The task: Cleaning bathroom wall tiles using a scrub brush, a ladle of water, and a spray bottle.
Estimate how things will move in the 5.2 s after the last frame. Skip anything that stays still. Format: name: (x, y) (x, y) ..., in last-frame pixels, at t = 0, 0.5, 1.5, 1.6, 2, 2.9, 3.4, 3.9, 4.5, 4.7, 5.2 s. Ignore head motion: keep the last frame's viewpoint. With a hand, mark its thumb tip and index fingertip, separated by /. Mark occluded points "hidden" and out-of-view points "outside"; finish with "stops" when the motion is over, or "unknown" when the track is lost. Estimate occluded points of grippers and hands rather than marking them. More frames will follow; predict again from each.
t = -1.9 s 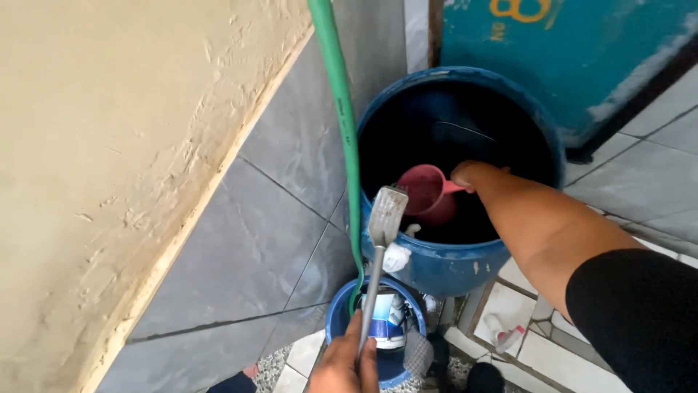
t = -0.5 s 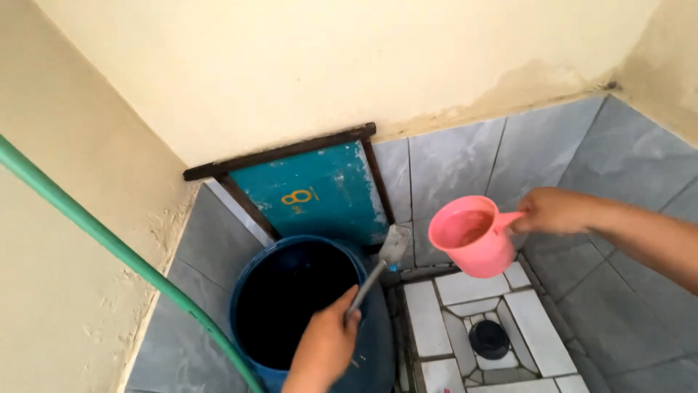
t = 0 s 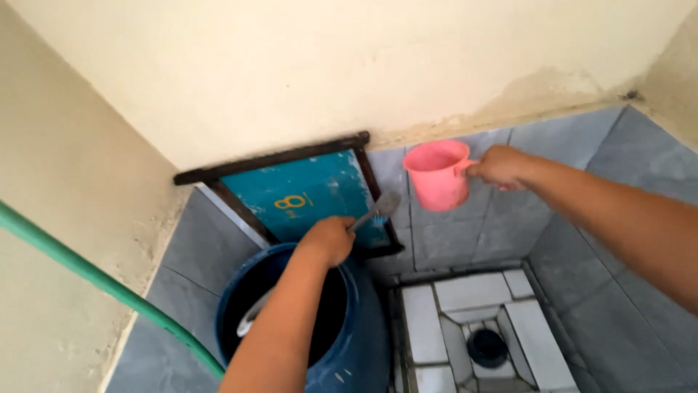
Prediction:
pink plastic water ladle: (438, 175) (510, 179) (518, 199) (489, 202) (374, 290) outside outside outside outside outside outside
grey long-handled scrub brush: (359, 223) (422, 192) (416, 237) (390, 253) outside outside outside outside outside outside outside
left hand: (351, 234)/(355, 229) (412, 200)/(417, 193) (407, 258)/(407, 237) (384, 271)/(380, 252) outside outside outside outside outside outside outside
right hand: (462, 172)/(488, 181) (540, 167)/(565, 175) (566, 210)/(581, 217) (532, 206)/(550, 210) (416, 279)/(437, 274) outside/(201, 391) (159, 379)/(184, 354) outside outside outside outside

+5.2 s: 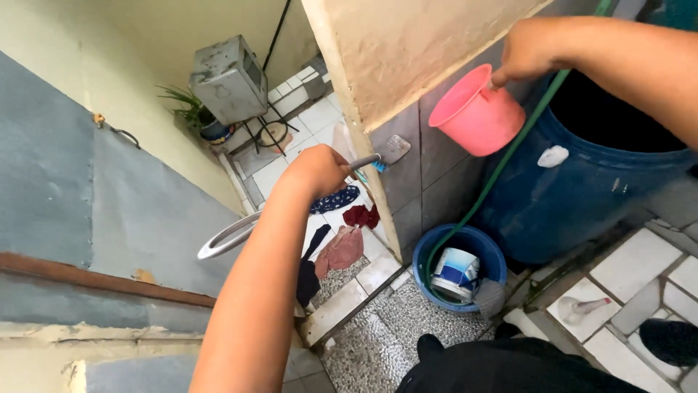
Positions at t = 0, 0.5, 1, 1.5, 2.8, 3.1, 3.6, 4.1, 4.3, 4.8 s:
pink plastic water ladle: (478, 111) (501, 86) (515, 75) (532, 64) (521, 86) (502, 166) (397, 333) outside outside outside
grey long-handled scrub brush: (357, 165) (397, 139) (440, 113) (457, 102) (414, 223) (421, 294) outside outside outside outside
left hand: (348, 173)/(347, 175) (386, 145)/(384, 146) (432, 117)/(429, 123) (448, 108)/(445, 111) (418, 233)/(412, 236) (427, 308)/(421, 306) outside outside outside outside
right hand: (493, 88)/(519, 78) (513, 57)/(544, 41) (547, 41)/(556, 33) (557, 28)/(564, 25) (573, 70)/(573, 68) (558, 159)/(552, 152) (437, 319)/(443, 319) (310, 384)/(291, 380) (227, 376)/(230, 375) outside

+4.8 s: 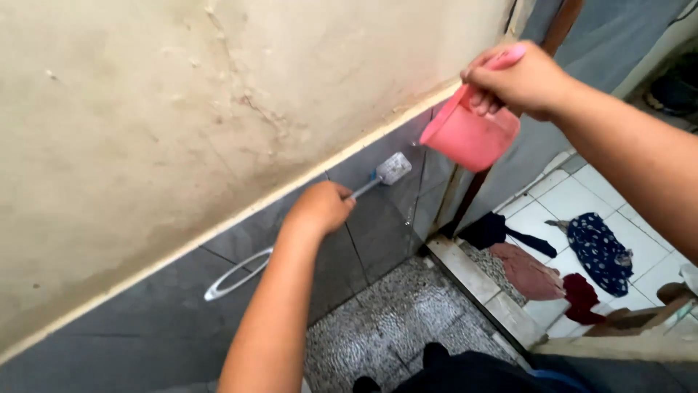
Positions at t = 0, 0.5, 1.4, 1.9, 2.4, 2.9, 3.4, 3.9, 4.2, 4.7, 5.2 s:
pink plastic water ladle: (471, 128) (462, 171) (420, 198) (344, 211) (366, 219) (234, 274) (316, 253) (122, 332) (171, 345) (322, 353) (470, 286)
grey long-handled scrub brush: (360, 192) (301, 259) (249, 294) (223, 311) (172, 344) (134, 374) (110, 390) outside outside outside (344, 386)
left hand: (355, 203)/(351, 198) (292, 274)/(292, 265) (234, 315)/(239, 302) (207, 328)/(211, 316) (156, 366)/(165, 352) outside/(126, 385) outside outside outside outside outside
right hand: (470, 75)/(465, 85) (463, 130)/(464, 142) (404, 140)/(408, 147) (321, 149)/(328, 152) (342, 165)/(349, 171) (203, 204)/(220, 210) (265, 211)/(281, 215) (24, 295)/(47, 289) (131, 292)/(147, 290) (401, 359)/(374, 339) (508, 377)/(503, 362)

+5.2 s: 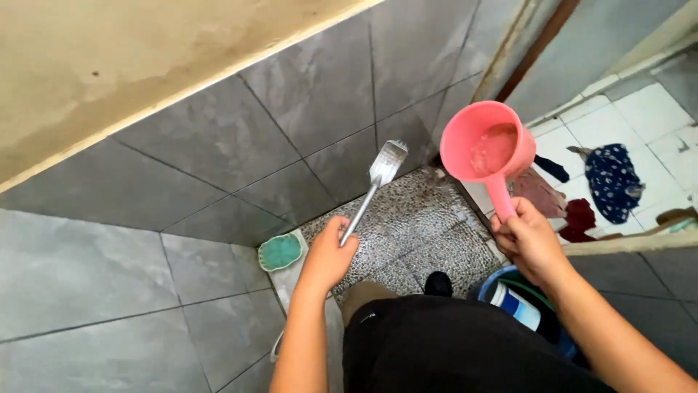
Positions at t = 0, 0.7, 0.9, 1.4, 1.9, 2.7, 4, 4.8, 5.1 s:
pink plastic water ladle: (487, 145) (422, 96) (422, 69) (669, 232) outside outside outside outside outside
grey long-handled scrub brush: (357, 218) (325, 163) (305, 136) (501, 182) outside outside outside outside outside
left hand: (354, 236)/(349, 228) (319, 171)/(318, 171) (302, 147)/(301, 148) (487, 190)/(482, 185) outside outside outside outside outside
right hand: (503, 225)/(502, 213) (401, 166)/(415, 162) (398, 147)/(413, 144) (587, 279)/(588, 290) outside outside outside outside outside

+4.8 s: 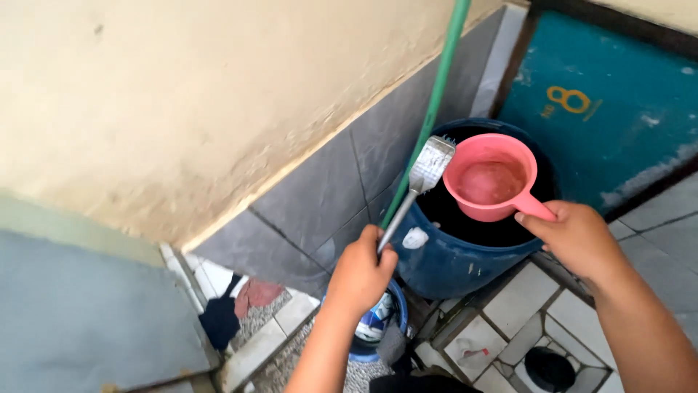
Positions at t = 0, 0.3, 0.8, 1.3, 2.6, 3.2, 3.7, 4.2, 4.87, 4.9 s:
pink plastic water ladle: (491, 178) (413, 204) (238, 382) outside outside outside outside outside outside outside
grey long-handled scrub brush: (392, 229) (316, 306) outside outside outside outside outside outside outside outside
left hand: (389, 248)/(381, 239) (324, 333)/(317, 327) outside outside outside outside outside outside outside outside
right hand: (518, 217)/(520, 221) (459, 241)/(462, 239) (297, 375)/(304, 357) outside outside outside outside outside outside outside

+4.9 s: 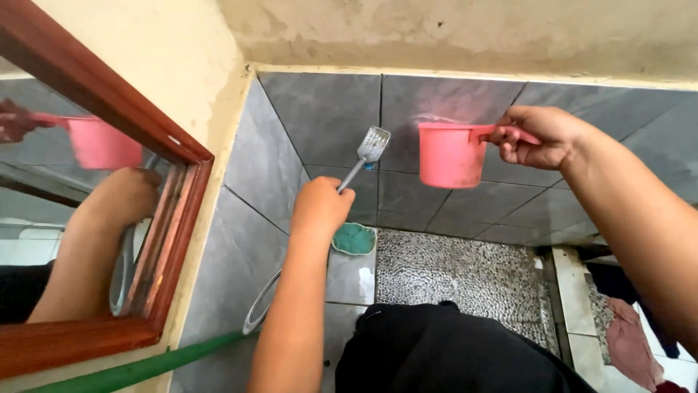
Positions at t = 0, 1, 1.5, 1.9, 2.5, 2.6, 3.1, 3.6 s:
pink plastic water ladle: (454, 153) (408, 144) (393, 140) (504, 163) (478, 157) (445, 154) (354, 143) (288, 142)
grey long-handled scrub brush: (349, 178) (305, 187) (311, 182) (370, 198) (343, 217) (332, 219) (275, 256) (254, 255)
left hand: (348, 191)/(342, 190) (303, 200)/(300, 204) (311, 196)/(308, 198) (365, 210)/(363, 212) (339, 228)/(338, 231) (329, 232)/(330, 231) (282, 283)/(271, 266) (260, 281)/(251, 267)
right hand: (503, 119)/(494, 129) (438, 114)/(431, 123) (428, 119)/(421, 124) (538, 159)/(535, 165) (510, 141)/(507, 147) (483, 140)/(476, 145) (377, 133)/(386, 121) (289, 108)/(303, 90)

